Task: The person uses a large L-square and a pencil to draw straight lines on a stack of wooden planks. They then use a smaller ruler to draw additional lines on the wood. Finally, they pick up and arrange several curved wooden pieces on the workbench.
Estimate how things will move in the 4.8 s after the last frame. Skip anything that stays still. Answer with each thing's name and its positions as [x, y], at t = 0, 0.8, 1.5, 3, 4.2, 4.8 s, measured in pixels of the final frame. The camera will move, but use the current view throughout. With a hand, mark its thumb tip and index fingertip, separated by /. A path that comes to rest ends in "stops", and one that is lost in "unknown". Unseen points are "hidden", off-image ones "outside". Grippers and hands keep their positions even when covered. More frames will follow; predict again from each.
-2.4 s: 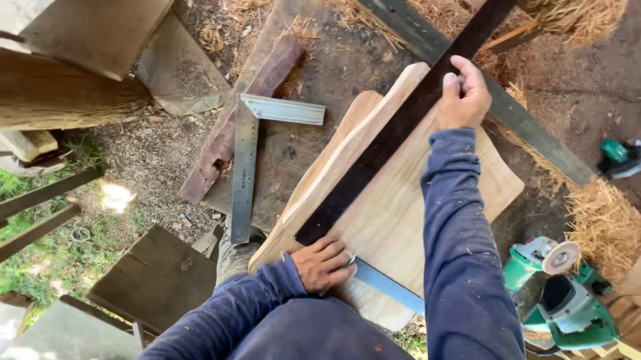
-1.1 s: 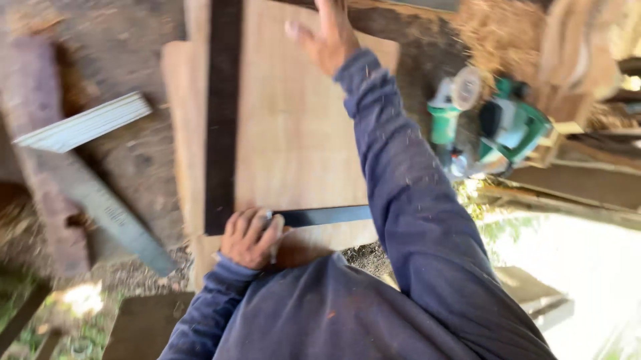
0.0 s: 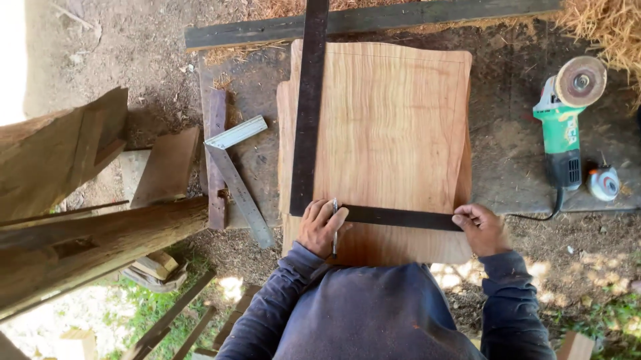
large black L-square: [307, 115] [321, 119] [317, 126] [319, 117] [328, 117] [328, 116]
silver pencil: [335, 226] [290, 197] [289, 193] [296, 187] [296, 193] [295, 194]
left hand: [348, 224]/[343, 209] [309, 218]/[301, 182] stops
right hand: [454, 217]/[457, 211] [461, 227]/[469, 212] [454, 229]/[464, 210] [447, 223]/[470, 202] [452, 228]/[471, 209] [454, 226]/[472, 208]

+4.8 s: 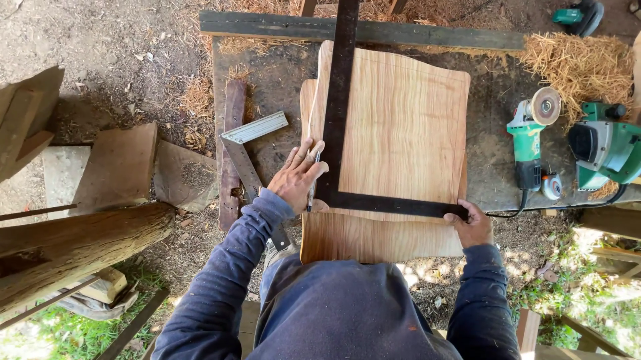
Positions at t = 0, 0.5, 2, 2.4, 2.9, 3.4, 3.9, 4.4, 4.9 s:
large black L-square: [337, 110] [336, 110] [328, 92] [360, 106] [358, 84] [361, 84] [374, 85] [391, 105] [391, 105]
silver pencil: [314, 182] [313, 181] [216, 147] [409, 234] [368, 197] [343, 209] [363, 213] [458, 234] [456, 237]
small silver try square: [243, 165] [243, 165] [225, 124] [348, 214] [513, 244] [466, 177] [487, 237] [433, 293] [430, 298]
left hand: [327, 209]/[322, 170] [326, 207]/[322, 168] [217, 142]/[204, 130] [403, 233]/[417, 224] [384, 196]/[382, 173] [353, 200]/[357, 191] [381, 206]/[382, 194] [468, 241]/[476, 233] [464, 244]/[472, 237]
right hand: [446, 216]/[458, 201] [446, 217]/[458, 202] [457, 223]/[469, 208] [480, 270]/[494, 227] [498, 282]/[497, 279] [455, 214]/[466, 205] [503, 279]/[495, 272] [444, 338]/[432, 331] [438, 340]/[428, 333]

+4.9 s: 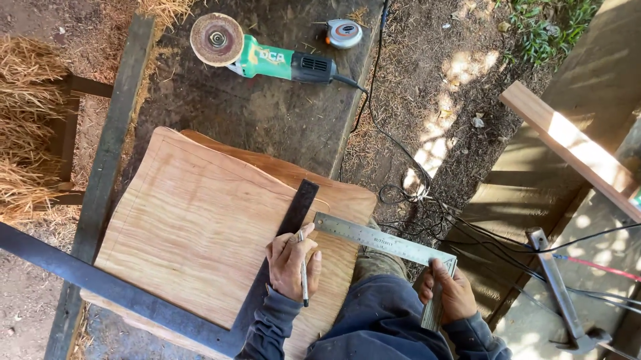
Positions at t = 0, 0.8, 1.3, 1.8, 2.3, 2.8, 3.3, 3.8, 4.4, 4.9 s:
large black L-square: [140, 302] [140, 302] [140, 302] [140, 302] [140, 302] [81, 354] outside [105, 351] [116, 346] [114, 345]
silver pencil: [303, 268] [299, 244] [301, 246] [303, 246] [281, 252] outside outside [216, 358] [226, 355] [227, 353]
small silver try square: [396, 246] [394, 246] [396, 247] [396, 247] [425, 226] [244, 135] [245, 144] [242, 152] stops
left hand: [319, 251]/[313, 243] [312, 228]/[308, 223] [314, 230]/[309, 224] [314, 231]/[311, 225] [292, 236]/[289, 227] [209, 344]/[194, 343] [224, 344]/[206, 342] [221, 338]/[206, 339] [232, 334]/[217, 337] [233, 331]/[217, 335]
right hand: [439, 261]/[430, 265] [437, 262]/[430, 267] [439, 263]/[431, 267] [440, 263]/[431, 267] [470, 244]/[455, 252] [294, 120]/[292, 128] [289, 157]/[296, 113] [278, 203]/[277, 191] [288, 210]/[291, 212] [287, 210]/[289, 211]

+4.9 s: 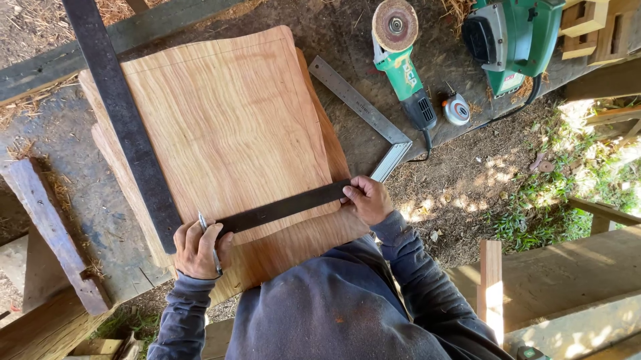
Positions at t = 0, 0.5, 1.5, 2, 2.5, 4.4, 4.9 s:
large black L-square: [137, 147] [138, 156] [176, 162] [147, 156] [146, 163] [186, 170] [189, 175]
silver pencil: [210, 243] [214, 246] [227, 251] [226, 253] [224, 252] hidden hidden
left hand: [227, 232]/[218, 223] [229, 242]/[218, 231] [233, 255]/[227, 239] [247, 240]/[231, 233] [246, 239]/[231, 232] unknown
right hand: [346, 189]/[344, 190] [356, 192]/[354, 190] [371, 194]/[368, 187] [363, 194]/[361, 196] [359, 194]/[357, 195] [144, 75]/[168, 77] [144, 72]/[169, 79]

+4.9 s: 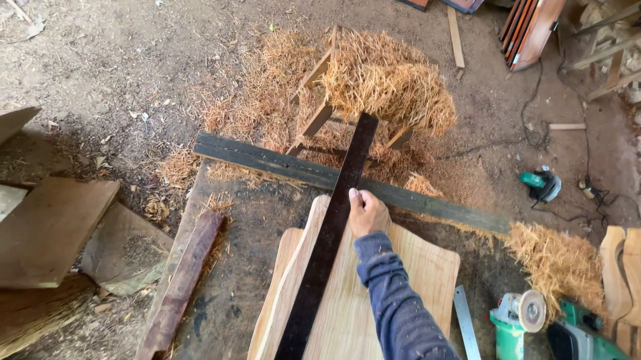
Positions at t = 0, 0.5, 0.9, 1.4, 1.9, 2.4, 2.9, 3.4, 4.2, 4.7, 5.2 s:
large black L-square: [316, 278] [346, 271] [339, 274] [353, 289] [355, 284] [348, 284] [345, 280] [343, 280] [341, 271] stops

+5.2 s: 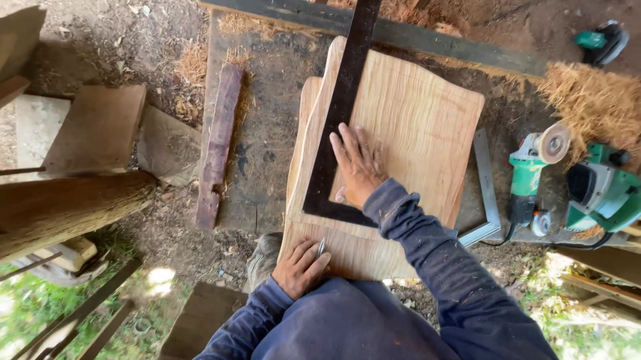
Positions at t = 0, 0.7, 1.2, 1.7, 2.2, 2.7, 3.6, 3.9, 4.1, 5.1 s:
silver pencil: [319, 251] [298, 244] [329, 87] [332, 70] [299, 215] [294, 243] [410, 249] [432, 252] [421, 248] [313, 244]
left hand: [325, 272]/[327, 256] [313, 264]/[305, 245] [334, 85]/[331, 78] [340, 69]/[337, 64] [308, 207]/[305, 206] [301, 236]/[298, 231] [396, 264]/[403, 255] [428, 269]/[439, 259] [422, 272]/[430, 262] [317, 246]/[317, 234]
right hand: [338, 196]/[334, 135] [336, 197]/[330, 135] [337, 202]/[332, 139] [339, 201]/[335, 139] [336, 202]/[334, 140] [337, 204]/[335, 139] [324, 168]/[329, 134] [323, 166]/[328, 134] [315, 163]/[319, 131] [326, 166]/[322, 134]

